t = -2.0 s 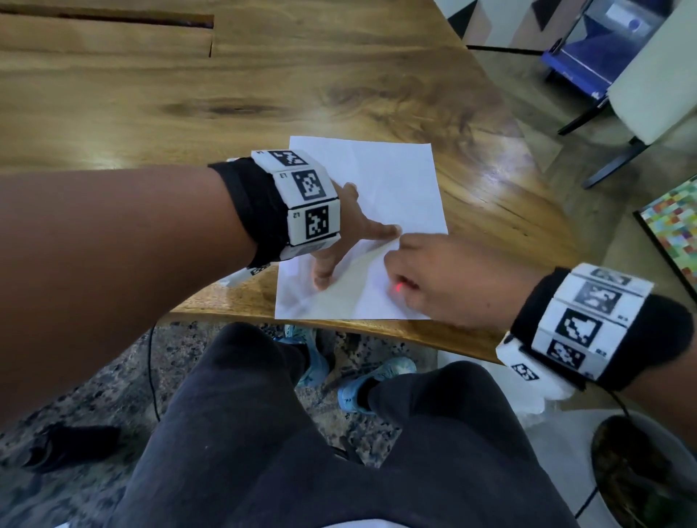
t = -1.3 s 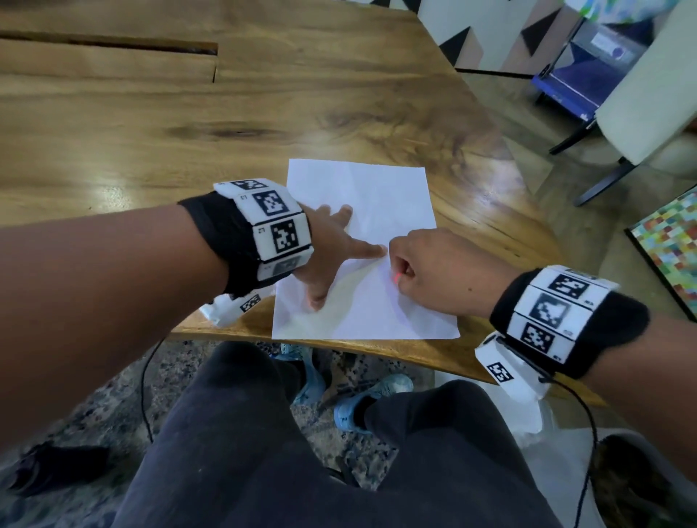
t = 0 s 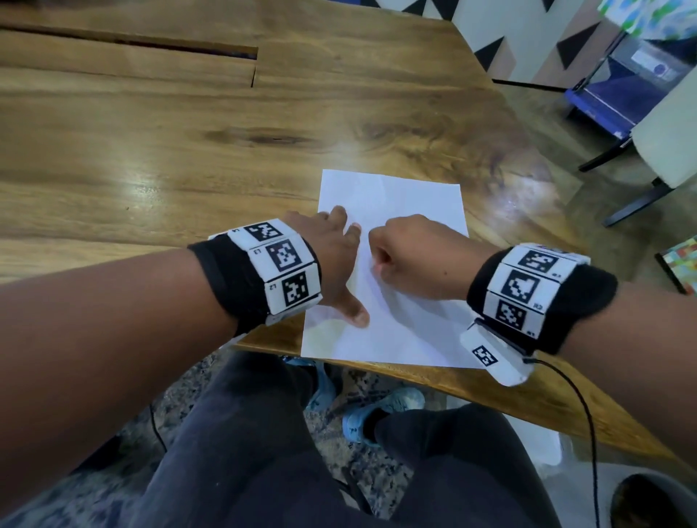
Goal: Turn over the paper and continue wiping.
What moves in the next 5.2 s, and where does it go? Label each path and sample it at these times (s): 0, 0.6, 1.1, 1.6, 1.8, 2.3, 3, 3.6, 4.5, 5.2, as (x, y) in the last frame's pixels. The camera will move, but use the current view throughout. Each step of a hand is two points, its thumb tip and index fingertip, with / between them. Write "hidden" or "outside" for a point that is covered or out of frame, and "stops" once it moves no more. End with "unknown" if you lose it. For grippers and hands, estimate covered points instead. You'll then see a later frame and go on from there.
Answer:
white sheet of paper: (392, 267) (392, 267) (392, 267) (392, 267) (392, 267) (392, 267) (393, 274) (385, 283) (569, 52) (309, 214)
small red eraser: hidden hidden hidden hidden hidden hidden hidden hidden (574, 282) (391, 264)
left hand: (369, 321)/(351, 222) (368, 293)/(358, 229) (351, 295)/(345, 230) (350, 297)/(343, 232) (349, 296)/(343, 229) (350, 295)/(363, 226) (353, 263)/(339, 222) (352, 202)/(363, 178) (448, 76)/(457, 46) (252, 193)/(265, 169)
right hand: (384, 257)/(389, 260) (406, 219)/(401, 225) (381, 181)/(374, 184) (396, 188)/(390, 192) (398, 196)/(393, 201) (413, 209)/(410, 212) (537, 255)/(535, 262) (504, 256)/(515, 272) (656, 128)/(650, 120) (533, 269)/(535, 268)

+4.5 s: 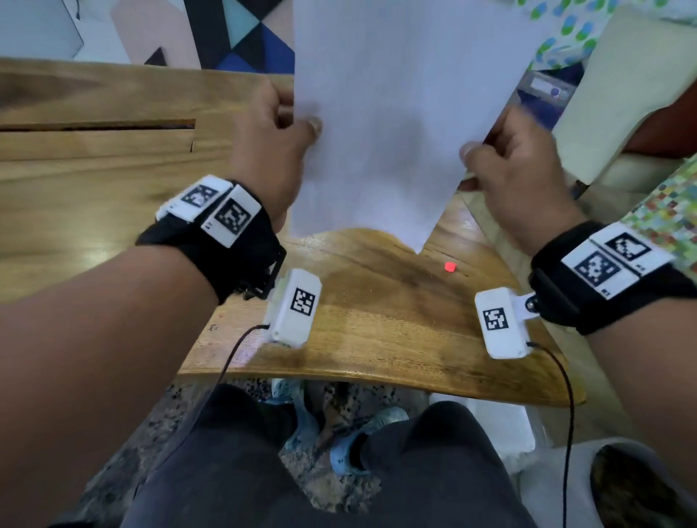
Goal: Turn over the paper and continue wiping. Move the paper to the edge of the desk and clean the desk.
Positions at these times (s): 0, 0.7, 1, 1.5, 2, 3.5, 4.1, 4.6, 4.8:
white sheet of paper: (397, 103) (242, 249) (191, 284) (159, 292) (134, 260) stops
small red eraser: (450, 267) (312, 278) (259, 282) (180, 288) (155, 285) stops
left hand: (315, 130)/(315, 109) (185, 238)/(197, 217) (126, 265)/(105, 224) (68, 282)/(37, 222) (82, 263)/(41, 206) (385, 285)/(363, 240) (434, 313)/(416, 282) (438, 277)/(418, 251) (417, 303)/(392, 267)
right hand: (466, 147)/(464, 141) (446, 266)/(446, 265) (285, 259)/(286, 258) (157, 270)/(172, 260) (430, 222)/(405, 233) (408, 268)/(390, 264) (445, 263)/(433, 268) (457, 249)/(440, 250) (438, 270)/(427, 254)

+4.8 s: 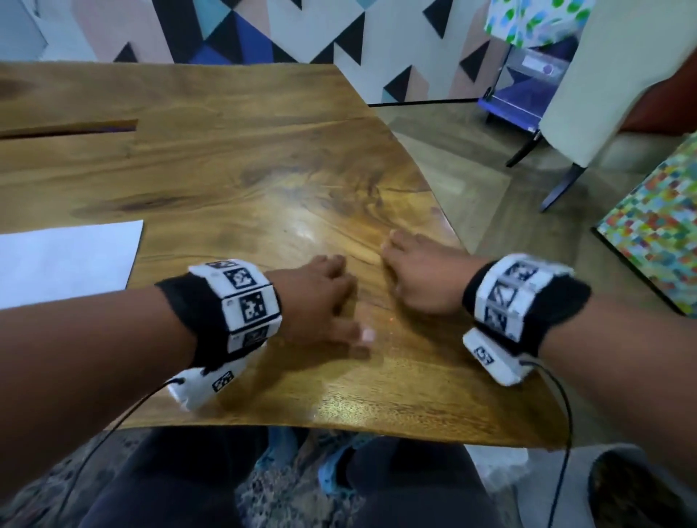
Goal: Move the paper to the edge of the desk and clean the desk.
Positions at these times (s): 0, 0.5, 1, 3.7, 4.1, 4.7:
white bin with plastic liner: (497, 464) (497, 464) (497, 464) hidden (558, 416) (549, 430)
left hand: (368, 330)/(347, 283) (347, 379)/(289, 303) (329, 358)/(272, 299) (401, 357)/(330, 298) (567, 400)/(469, 312) (586, 411)/(484, 323)
right hand: (399, 284)/(389, 264) (390, 301)/(378, 280) (382, 323)/(346, 293) unknown

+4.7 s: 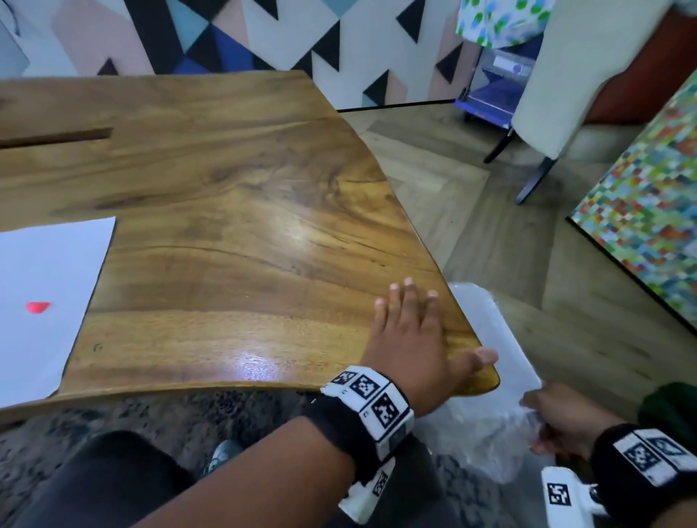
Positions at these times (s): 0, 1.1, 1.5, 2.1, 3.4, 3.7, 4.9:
white bin with plastic liner: (488, 383) (491, 377) (488, 382) (494, 378) (492, 369) stops
left hand: (493, 349)/(425, 291) (455, 371)/(387, 308) (383, 344)/(335, 285) (467, 356)/(420, 285) (503, 355)/(445, 285) (450, 281)/(405, 237) (416, 284)/(375, 241)
right hand: (532, 415)/(533, 419) (544, 409)/(537, 413) (544, 412)/(539, 420) (537, 412)/(542, 425) (543, 404)/(540, 411) (543, 396)/(545, 403) (544, 400)/(542, 404)

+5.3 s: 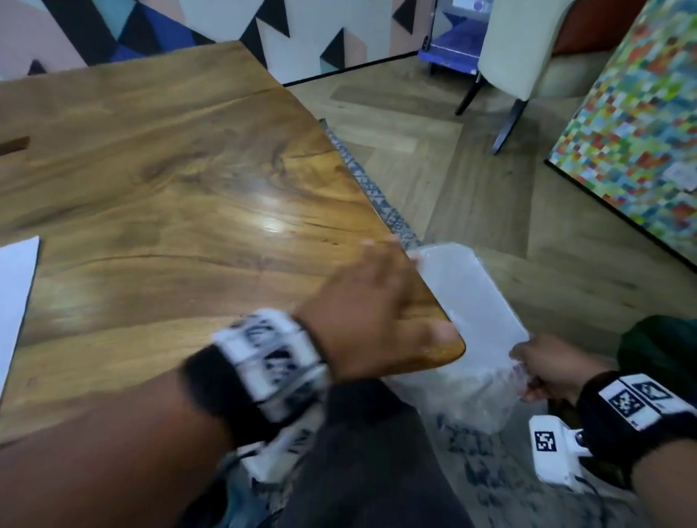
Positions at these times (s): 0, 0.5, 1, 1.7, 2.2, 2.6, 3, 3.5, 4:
white bin with plastic liner: (468, 337) (470, 346) (470, 343) (468, 338) (467, 332) (471, 340) (466, 345) (473, 347) (460, 291)
left hand: (459, 335)/(429, 262) (438, 351)/(368, 288) (464, 369)/(396, 291) (376, 325)/(337, 252) (433, 293)/(384, 233) (451, 312)/(412, 245) (410, 330)/(361, 259) (220, 318)/(167, 293) (543, 382)/(486, 306)
right hand: (518, 361)/(515, 367) (517, 372)/(516, 380) (517, 375)/(516, 378) (516, 362)/(512, 369) (518, 358)/(518, 366) (523, 363)/(519, 371) (521, 374)/(515, 381) (520, 375)/(520, 387) (500, 366)/(496, 366)

